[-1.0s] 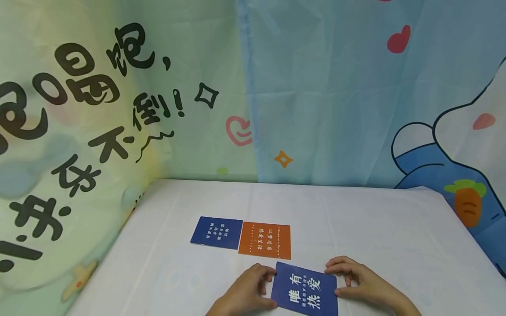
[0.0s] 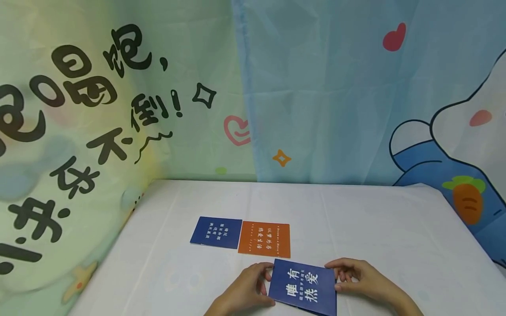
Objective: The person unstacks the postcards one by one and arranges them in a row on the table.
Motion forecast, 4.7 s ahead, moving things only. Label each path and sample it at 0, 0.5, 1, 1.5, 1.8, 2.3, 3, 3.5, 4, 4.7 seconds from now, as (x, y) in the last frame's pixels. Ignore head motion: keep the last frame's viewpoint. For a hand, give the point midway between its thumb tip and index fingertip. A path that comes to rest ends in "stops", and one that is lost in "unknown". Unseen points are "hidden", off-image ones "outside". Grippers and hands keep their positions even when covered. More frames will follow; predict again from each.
blue postcard with large characters: (303, 286) (305, 282) (314, 263) (318, 248) (319, 243) (318, 242) stops
left hand: (284, 279) (286, 274) (295, 258) (300, 247) (301, 242) (300, 241) (300, 239) (297, 244) (294, 257) (287, 283)
right hand: (338, 271) (341, 266) (346, 247) (352, 234) (352, 230) (350, 231) (350, 232) (343, 248) (339, 270) (337, 277)

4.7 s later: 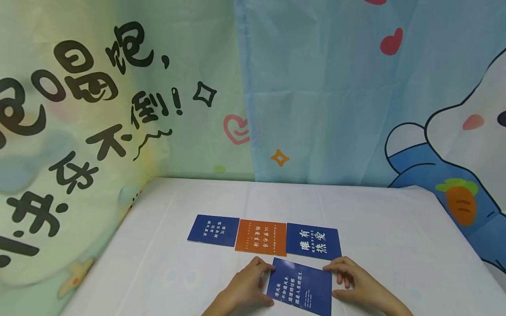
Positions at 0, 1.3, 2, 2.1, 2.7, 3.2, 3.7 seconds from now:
blue postcard with lines of small text: (300, 286) (302, 284) (319, 265) (324, 262) (350, 252) (366, 251) (372, 248)
left hand: (284, 281) (285, 272) (302, 257) (306, 254) (330, 247) (344, 247) (351, 245)
right hand: (333, 276) (338, 268) (357, 250) (361, 247) (384, 237) (397, 235) (403, 233)

